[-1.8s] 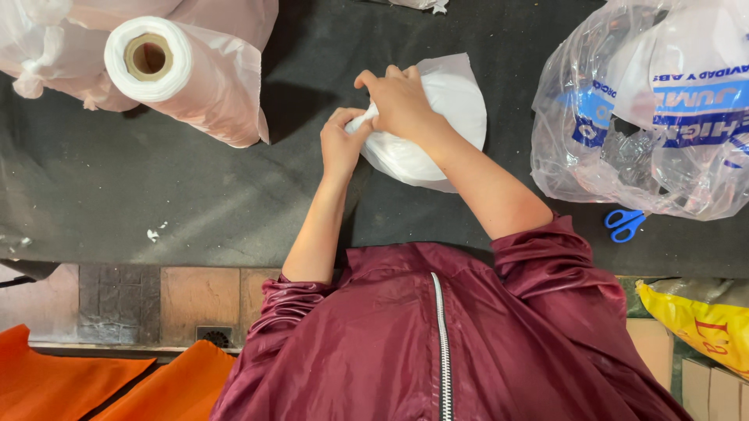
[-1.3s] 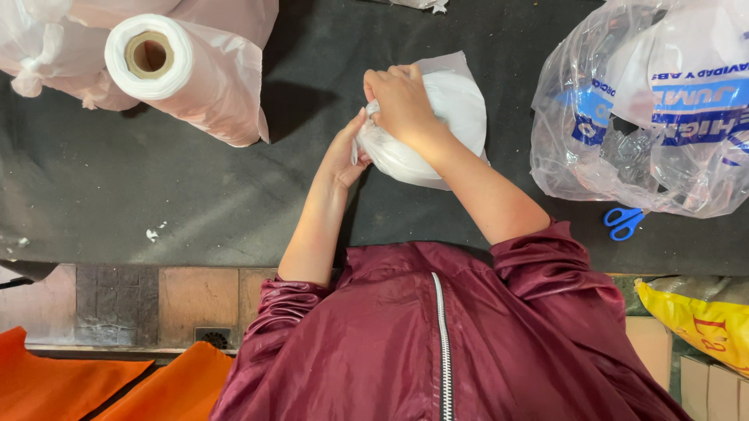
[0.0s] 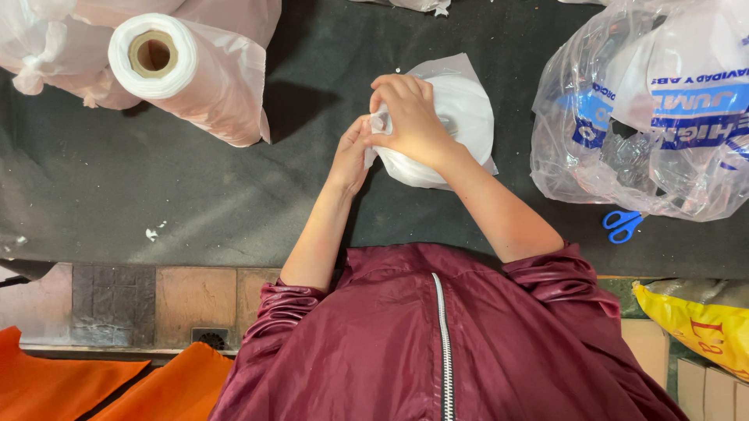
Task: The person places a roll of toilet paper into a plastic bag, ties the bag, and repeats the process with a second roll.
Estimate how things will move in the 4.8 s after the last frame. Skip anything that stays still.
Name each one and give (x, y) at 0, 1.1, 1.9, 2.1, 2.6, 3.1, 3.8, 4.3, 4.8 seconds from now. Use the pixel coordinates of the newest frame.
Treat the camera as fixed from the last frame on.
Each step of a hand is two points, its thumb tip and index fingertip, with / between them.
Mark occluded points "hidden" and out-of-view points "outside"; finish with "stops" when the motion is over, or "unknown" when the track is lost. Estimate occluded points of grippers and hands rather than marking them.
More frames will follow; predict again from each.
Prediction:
toilet paper roll in a thin translucent plastic bag: (435, 124) (437, 126) (443, 125) (442, 125) (435, 142) (430, 150) (428, 154) stops
left hand: (370, 120)/(381, 132) (381, 152)/(375, 165) (388, 168)/(367, 183) (386, 166)/(366, 183) (386, 97)/(404, 94) (383, 107)/(385, 115) (378, 111)/(384, 110) (379, 120)/(377, 126) (368, 116)/(379, 126)
right hand: (364, 145)/(379, 124) (381, 115)/(364, 116) (410, 91)/(407, 91) (412, 92)/(412, 93) (380, 76)/(382, 80) (379, 86)/(388, 90) (383, 94)/(387, 102) (388, 121)/(387, 107) (369, 115)/(395, 118)

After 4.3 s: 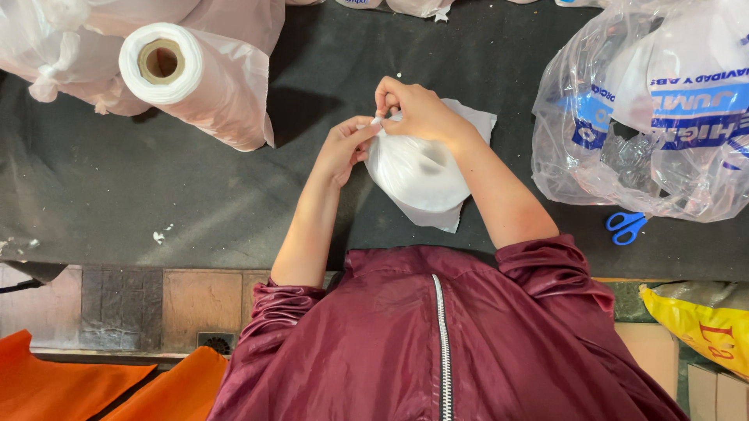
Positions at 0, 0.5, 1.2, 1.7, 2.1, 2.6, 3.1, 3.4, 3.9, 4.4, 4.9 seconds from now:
toilet paper roll in a thin translucent plastic bag: (426, 158) (425, 160) (426, 159) (424, 160) (425, 158) (431, 159) (423, 133) (423, 130) (430, 134) stops
left hand: (378, 124)/(377, 130) (368, 120)/(379, 130) (367, 125)/(355, 147) (361, 134)/(350, 150) (358, 113)/(362, 110) (406, 130)/(413, 116) (397, 183)/(381, 157) (391, 169)/(377, 146) (440, 76)/outside (431, 82)/outside (282, 64)/(335, 8)
right hand: (387, 125)/(386, 111) (369, 119)/(394, 122) (382, 112)/(388, 129) (394, 117)/(408, 132) (454, 117)/(451, 117) (471, 220)/(449, 213) (465, 140)/(469, 120) (455, 140)/(480, 114) (441, 103)/(534, 14) (444, 112)/(517, 27) (651, 113)/(561, 38)

